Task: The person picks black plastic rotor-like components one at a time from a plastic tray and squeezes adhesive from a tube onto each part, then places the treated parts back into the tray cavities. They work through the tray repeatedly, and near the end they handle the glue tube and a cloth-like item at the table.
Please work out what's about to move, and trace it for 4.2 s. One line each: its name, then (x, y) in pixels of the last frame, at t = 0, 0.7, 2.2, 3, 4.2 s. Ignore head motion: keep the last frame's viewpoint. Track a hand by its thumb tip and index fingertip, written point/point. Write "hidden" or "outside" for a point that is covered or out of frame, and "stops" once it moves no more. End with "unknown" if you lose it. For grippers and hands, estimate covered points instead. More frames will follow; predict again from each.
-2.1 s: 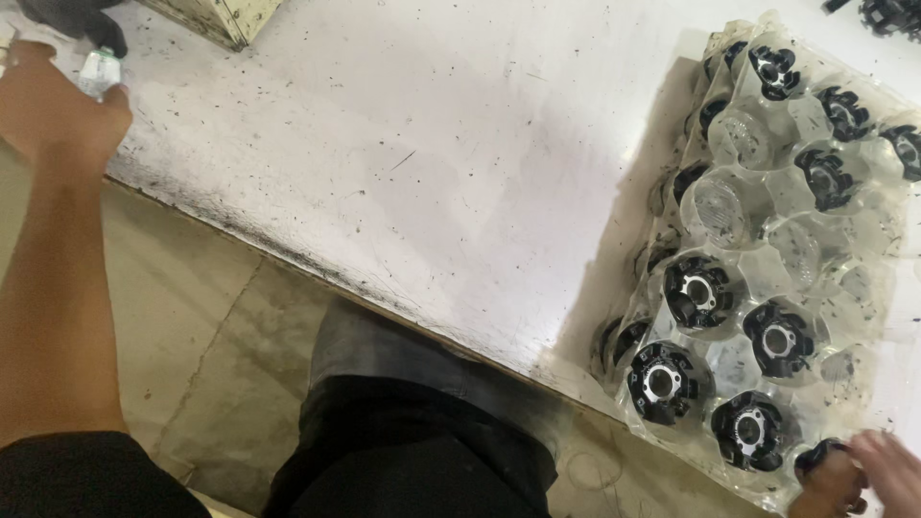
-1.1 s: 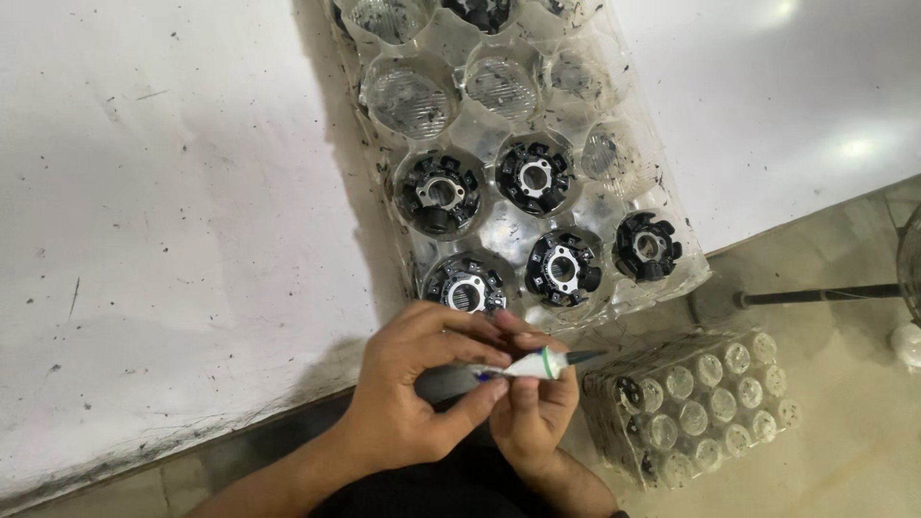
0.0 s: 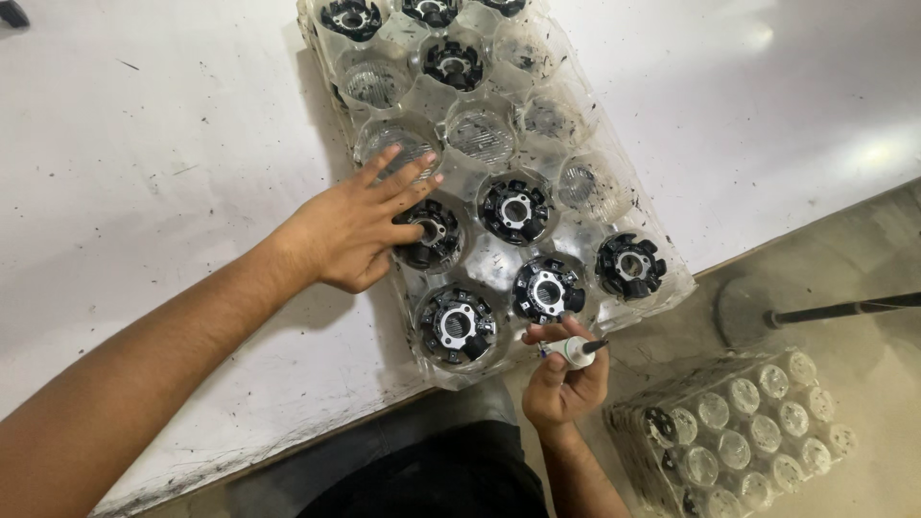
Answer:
white and blue glue tube: (573, 351) (510, 299) (367, 315) (363, 322) (569, 292)
black rotor-like part with metal hub: (427, 233) (314, 274) (311, 278) (310, 275) (421, 224)
left hand: (385, 253)/(395, 233) (280, 317)/(335, 257) (279, 319)/(314, 253) (276, 319)/(315, 259) (427, 259)/(388, 186)
right hand: (557, 357)/(571, 322) (498, 307)/(521, 274) (407, 337)/(375, 333) (407, 342)/(369, 337) (559, 293)/(584, 300)

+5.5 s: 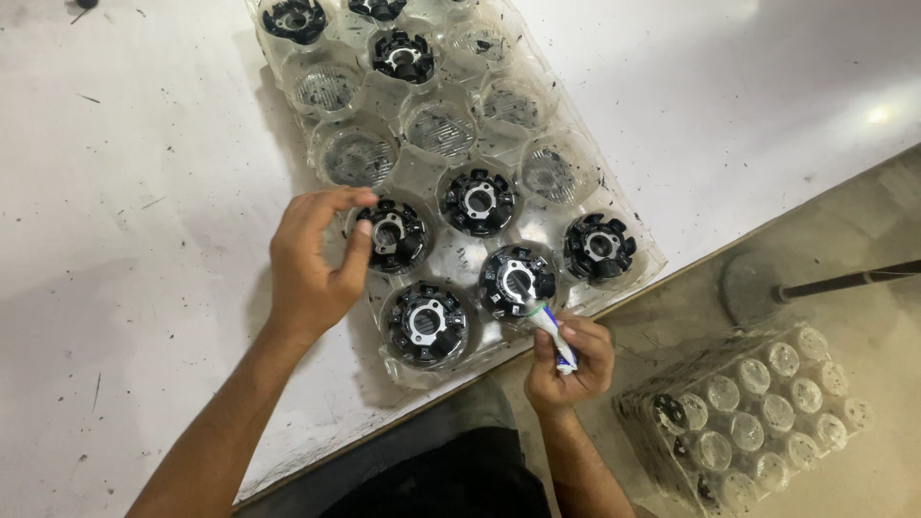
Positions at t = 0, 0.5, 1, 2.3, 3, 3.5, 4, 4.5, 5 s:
white and blue glue tube: (551, 329) (577, 328) (553, 328) (395, 399) (391, 395) (401, 371) (630, 298) (659, 294) (564, 286)
black rotor-like part with metal hub: (478, 200) (476, 198) (346, 287) (272, 360) (265, 366) (271, 351) (448, 166) (475, 195) (475, 195)
black rotor-like part with metal hub: (518, 282) (518, 282) (518, 282) (518, 282) (518, 282) (518, 282) (518, 282) (520, 280) (323, 284)
left hand: (366, 230)/(367, 205) (467, 219)/(466, 195) (315, 307)/(330, 240) (224, 333)/(279, 293) (217, 340)/(275, 300) (220, 324)/(278, 287) (444, 124)/(446, 133) (518, 321)/(502, 288) (286, 310)/(307, 251)
right hand: (543, 329)/(567, 330) (575, 335)/(597, 332) (549, 339)/(574, 331) (413, 401)/(415, 418) (420, 392)/(409, 398) (433, 372)/(437, 368) (640, 309)/(657, 290) (667, 306)/(681, 287) (571, 297)/(594, 279)

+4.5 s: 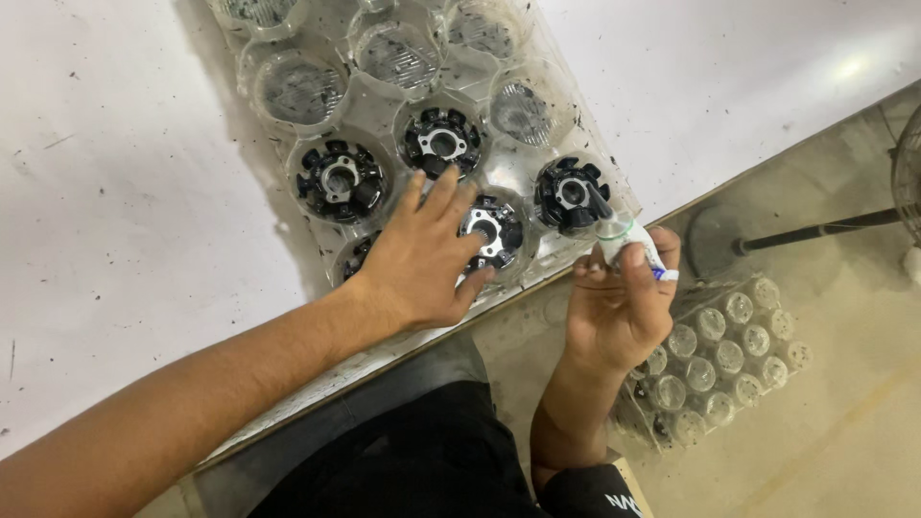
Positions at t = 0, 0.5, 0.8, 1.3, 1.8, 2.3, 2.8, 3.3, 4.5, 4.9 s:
white and blue glue tube: (630, 245) (533, 238) (400, 180) (335, 232) (305, 252) (297, 257) (298, 259) (570, 278) (678, 309) (580, 311)
black rotor-like part with metal hub: (486, 232) (250, 233) (103, 54) (185, 168) (216, 191) (212, 197) (219, 200) (315, 161) hidden (499, 240)
black rotor-like part with metal hub: (573, 193) (573, 193) (573, 193) (573, 193) (573, 193) (573, 193) (573, 193) (573, 193) (571, 205) (460, 245)
left hand: (485, 275)/(468, 241) (207, 266)/(235, 197) (6, 58)/(80, 16) (106, 153)/(177, 109) (135, 165)/(221, 130) (137, 169)/(216, 131) (148, 172)/(223, 137) (266, 122)/(324, 113) (565, 251)/(556, 205) (410, 272)/(459, 249)
right hand: (637, 258)/(652, 238) (539, 249)/(564, 230) (407, 198)/(427, 173) (345, 246)/(368, 235) (326, 259)/(329, 266) (328, 258)/(318, 273) (339, 265)/(320, 277) (562, 291)/(612, 296) (676, 318)/(719, 331) (580, 323)/(621, 325)

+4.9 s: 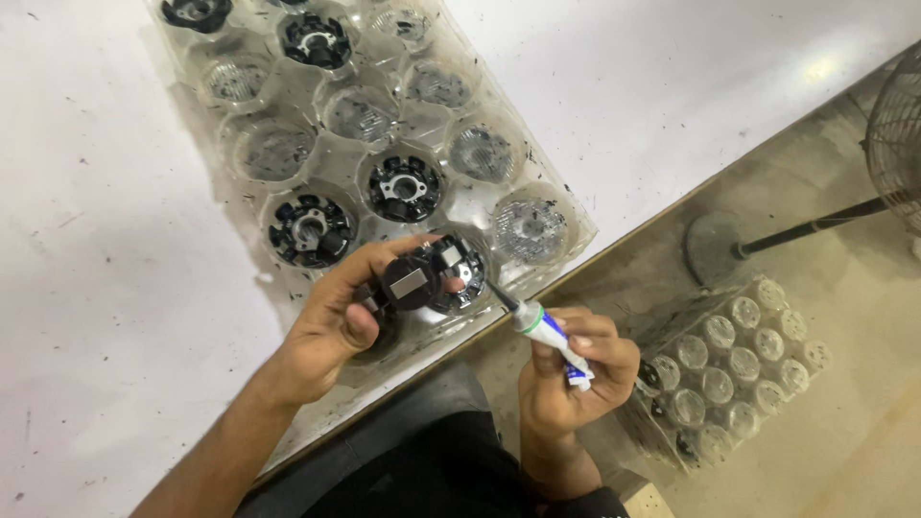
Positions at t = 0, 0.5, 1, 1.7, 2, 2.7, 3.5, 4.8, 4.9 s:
white and blue glue tube: (545, 331) (470, 347) (439, 356) (559, 358) (649, 352) (565, 253) (521, 261) stops
black rotor-like part with metal hub: (413, 281) (361, 291) (367, 305) (386, 249) (540, 212) (533, 223) stops
left hand: (368, 310)/(420, 284) (305, 338)/(371, 274) (311, 353)/(368, 317) (369, 297)/(391, 264) (542, 260)/(530, 226) (366, 190)/(353, 157) (257, 157)/(215, 142) (303, 61)/(315, 52) (306, 70)/(305, 51)
right hand: (546, 342)/(585, 340) (468, 357)/(502, 362) (455, 363)/(465, 375) (553, 366)/(598, 371) (645, 366)/(684, 365) (563, 263)/(588, 262) (521, 268)/(542, 269) (518, 276)/(534, 277) (518, 276)/(533, 276)

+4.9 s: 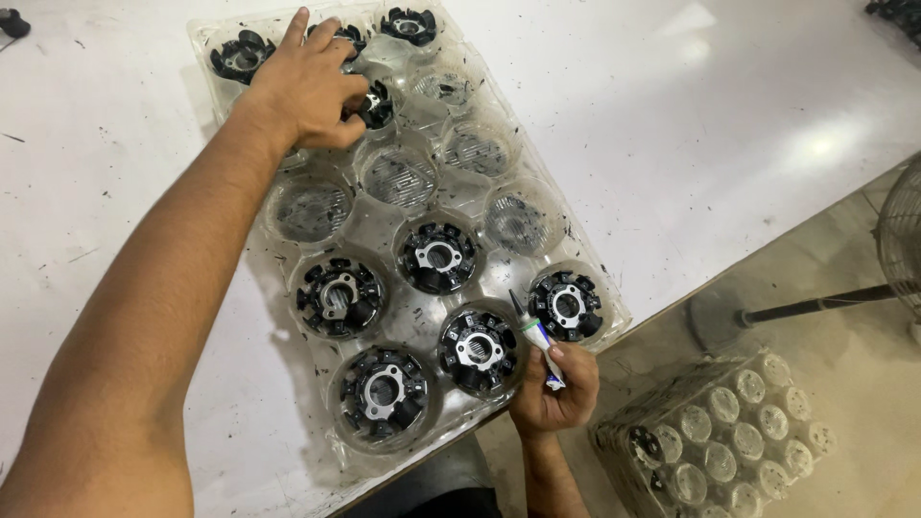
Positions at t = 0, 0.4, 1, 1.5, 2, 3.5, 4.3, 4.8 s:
white and blue glue tube: (540, 341) (540, 339) (535, 348) (545, 355) (458, 461) (418, 475) (463, 368) (467, 402)
black rotor-like part with metal hub: (368, 104) (368, 104) (332, 89) (319, 262) (315, 425) (324, 420) (354, 92) (360, 100)
left hand: (343, 119)/(343, 100) (311, 96)/(340, 74) (329, 116)/(318, 85) (314, 294)/(311, 260) (275, 458)/(325, 397) (277, 460)/(327, 405) (361, 112)/(345, 77) (345, 131)/(316, 79)
right hand: (540, 351)/(557, 353) (539, 348)/(556, 349) (535, 355)/(551, 357) (536, 361)/(562, 367) (453, 467)/(499, 499) (433, 486)/(451, 510) (458, 378)/(478, 393) (465, 408)/(490, 432)

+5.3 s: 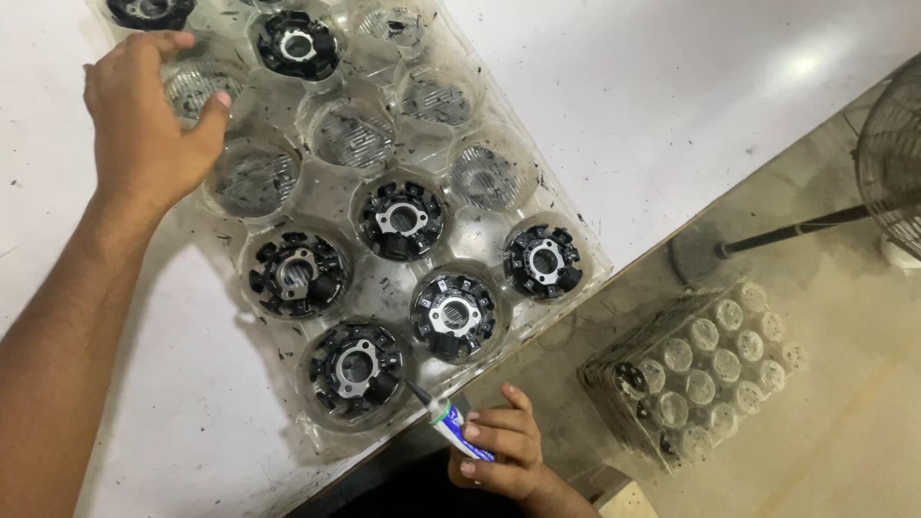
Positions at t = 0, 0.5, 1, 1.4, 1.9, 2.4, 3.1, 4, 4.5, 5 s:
white and blue glue tube: (453, 427) (539, 380) (492, 359) (484, 354) (492, 342) (487, 339) stops
left hand: (220, 104)/(183, 50) (210, 134)/(174, 93) (177, 93)/(135, 46) (211, 84)/(159, 24) (221, 88)/(131, 16) (222, 90)/(132, 15) (222, 87)/(133, 17) (217, 73)/(133, 15) (215, 73)/(129, 13) (213, 73)/(126, 12)
right hand: (459, 431)/(472, 458) (550, 389)/(552, 372) (488, 364)/(508, 388) (485, 356)/(500, 379) (494, 346)/(507, 366) (489, 345)/(504, 363) (486, 346)/(501, 364) stops

